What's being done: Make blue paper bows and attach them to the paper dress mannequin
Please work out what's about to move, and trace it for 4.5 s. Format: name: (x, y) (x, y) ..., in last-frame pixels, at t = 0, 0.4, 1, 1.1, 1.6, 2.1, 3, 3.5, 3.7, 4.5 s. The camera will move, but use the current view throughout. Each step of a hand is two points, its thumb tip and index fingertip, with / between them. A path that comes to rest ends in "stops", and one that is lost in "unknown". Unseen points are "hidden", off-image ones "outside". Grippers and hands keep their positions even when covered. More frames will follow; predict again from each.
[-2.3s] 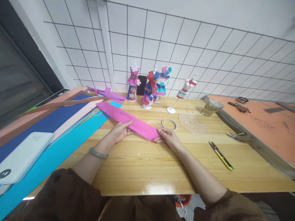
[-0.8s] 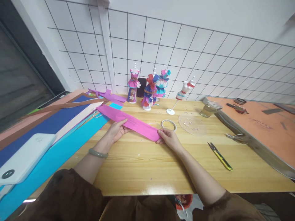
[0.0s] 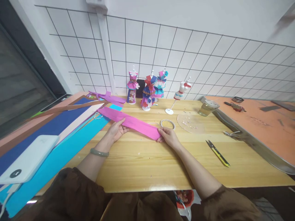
pink crepe paper strip: (130, 122) (132, 122) (137, 134) (137, 135) (139, 139) (135, 140) (138, 141) (139, 141) (136, 136) (124, 125)
left hand: (126, 120)/(128, 118) (120, 117)/(122, 115) (126, 119)/(128, 117) (125, 119)/(128, 117) (123, 118)/(123, 116) (115, 116)/(116, 113) (115, 115)/(115, 115) (115, 115)/(116, 115) (117, 114)/(121, 114) (119, 117)/(118, 116)
right hand: (158, 129)/(158, 133) (160, 130)/(159, 133) (155, 147)/(152, 147) (155, 149)/(152, 148) (160, 156)/(154, 155) (158, 155)/(152, 154) (159, 153)/(162, 157) (159, 152)/(159, 156) (156, 147)/(154, 149) (156, 145)/(156, 148)

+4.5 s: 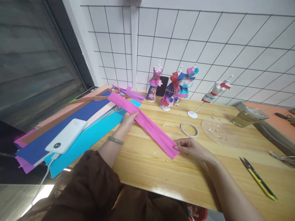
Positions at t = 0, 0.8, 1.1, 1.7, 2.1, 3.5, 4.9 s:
pink crepe paper strip: (143, 121) (142, 118) (145, 118) (145, 118) (142, 117) (140, 121) (140, 132)
mini mannequin in white paper dress with red trim: (210, 97) (210, 97) (210, 97) (210, 97) (210, 97) (210, 97) (148, 110)
left hand: (139, 112)/(138, 111) (135, 110)/(134, 108) (146, 115)/(146, 113) (152, 123)/(153, 120) (150, 122)/(149, 119) (152, 130)/(155, 129) (150, 119)/(153, 119)
right hand: (176, 148)/(175, 151) (173, 137)/(172, 140) (173, 137)/(171, 140) (171, 137)/(169, 139) (185, 131)/(185, 130) (175, 125)/(175, 121) (145, 126)/(146, 129)

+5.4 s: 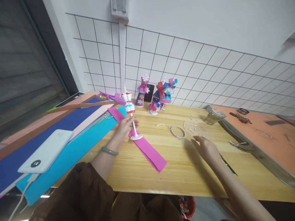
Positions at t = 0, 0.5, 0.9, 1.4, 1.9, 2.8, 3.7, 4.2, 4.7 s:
mini mannequin in white paper dress with red trim: (131, 112) (133, 113) (136, 116) (136, 115) (137, 116) (137, 116) (137, 117) (137, 117) (135, 117)
yellow and black thread snips: (229, 166) (213, 155) (154, 124) (144, 119) (143, 118) (143, 119) (143, 119) (144, 118) (142, 120)
left hand: (134, 117)/(136, 116) (136, 118)/(139, 118) (138, 120)/(140, 121) (138, 120)/(141, 122) (139, 121)/(142, 122) (142, 123)/(143, 122) (143, 122)/(143, 122) (142, 122)/(142, 124) (140, 120)/(140, 122)
right hand: (194, 141)/(192, 140) (214, 159)/(213, 160) (154, 125)/(152, 123) (145, 121)/(145, 117) (144, 121)/(144, 118) (144, 121)/(143, 118) (143, 121)/(143, 118) (145, 121)/(144, 116) (143, 123)/(142, 119)

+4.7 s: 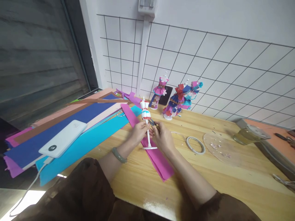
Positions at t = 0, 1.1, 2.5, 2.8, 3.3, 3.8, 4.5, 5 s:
mini mannequin in white paper dress with red trim: (147, 119) (148, 120) (151, 121) (155, 123) (165, 131) (165, 132) stops
yellow and black thread snips: (153, 124) (156, 124) (167, 143) (164, 143) (172, 146) stops
left hand: (152, 124)/(152, 125) (153, 126)/(154, 127) (154, 126)/(155, 127) (157, 129)/(158, 131) (165, 141)/(167, 139) (166, 143)/(167, 142) stops
right hand: (155, 127)/(154, 123) (155, 127)/(155, 123) (168, 145)/(166, 142) (165, 144)/(163, 141) (171, 137)/(169, 135) (170, 137)/(169, 136) (172, 137)/(169, 135) (172, 137)/(169, 137)

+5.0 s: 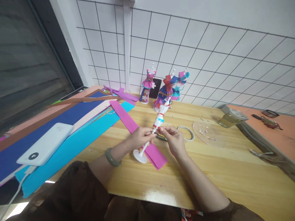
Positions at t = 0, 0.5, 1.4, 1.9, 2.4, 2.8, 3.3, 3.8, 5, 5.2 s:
left hand: (157, 135)/(158, 137) (157, 135)/(157, 139) (157, 135)/(156, 141) (156, 134)/(154, 140) (154, 133)/(149, 138) (157, 134)/(156, 140) (158, 135)/(159, 138) (157, 138)/(157, 142) (158, 137)/(159, 139) (158, 134)/(160, 137)
right hand: (161, 129)/(159, 129) (162, 129)/(160, 129) (161, 130)/(160, 131) (161, 130)/(159, 130) (160, 130)/(159, 134) (162, 129)/(161, 134) (162, 130)/(160, 135) stops

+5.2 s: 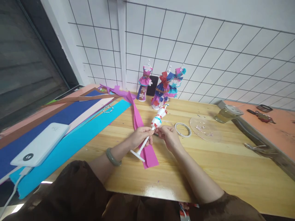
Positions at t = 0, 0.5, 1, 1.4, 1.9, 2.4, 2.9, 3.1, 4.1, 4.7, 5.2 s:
mini mannequin in white paper dress with red trim: (155, 125) (155, 123) (155, 123) (153, 121) (154, 122) (152, 121) (152, 120) (154, 122) (153, 119) stops
left hand: (154, 131)/(157, 134) (155, 132)/(157, 134) (154, 129)/(156, 133) (152, 127)/(156, 130) (153, 129)/(156, 133) (151, 126)/(155, 129) (151, 125)/(156, 127) (152, 129)/(154, 133) (152, 126)/(155, 128) (153, 128)/(156, 133) (152, 127)/(155, 131)
right hand: (159, 127)/(158, 134) (159, 126)/(157, 131) (158, 128)/(156, 132) (159, 126)/(153, 129) (158, 126)/(156, 131) (157, 127)/(153, 128) (166, 122)/(156, 127) (161, 124)/(157, 130) (162, 124)/(157, 127) (161, 126)/(159, 129) (160, 125)/(158, 126)

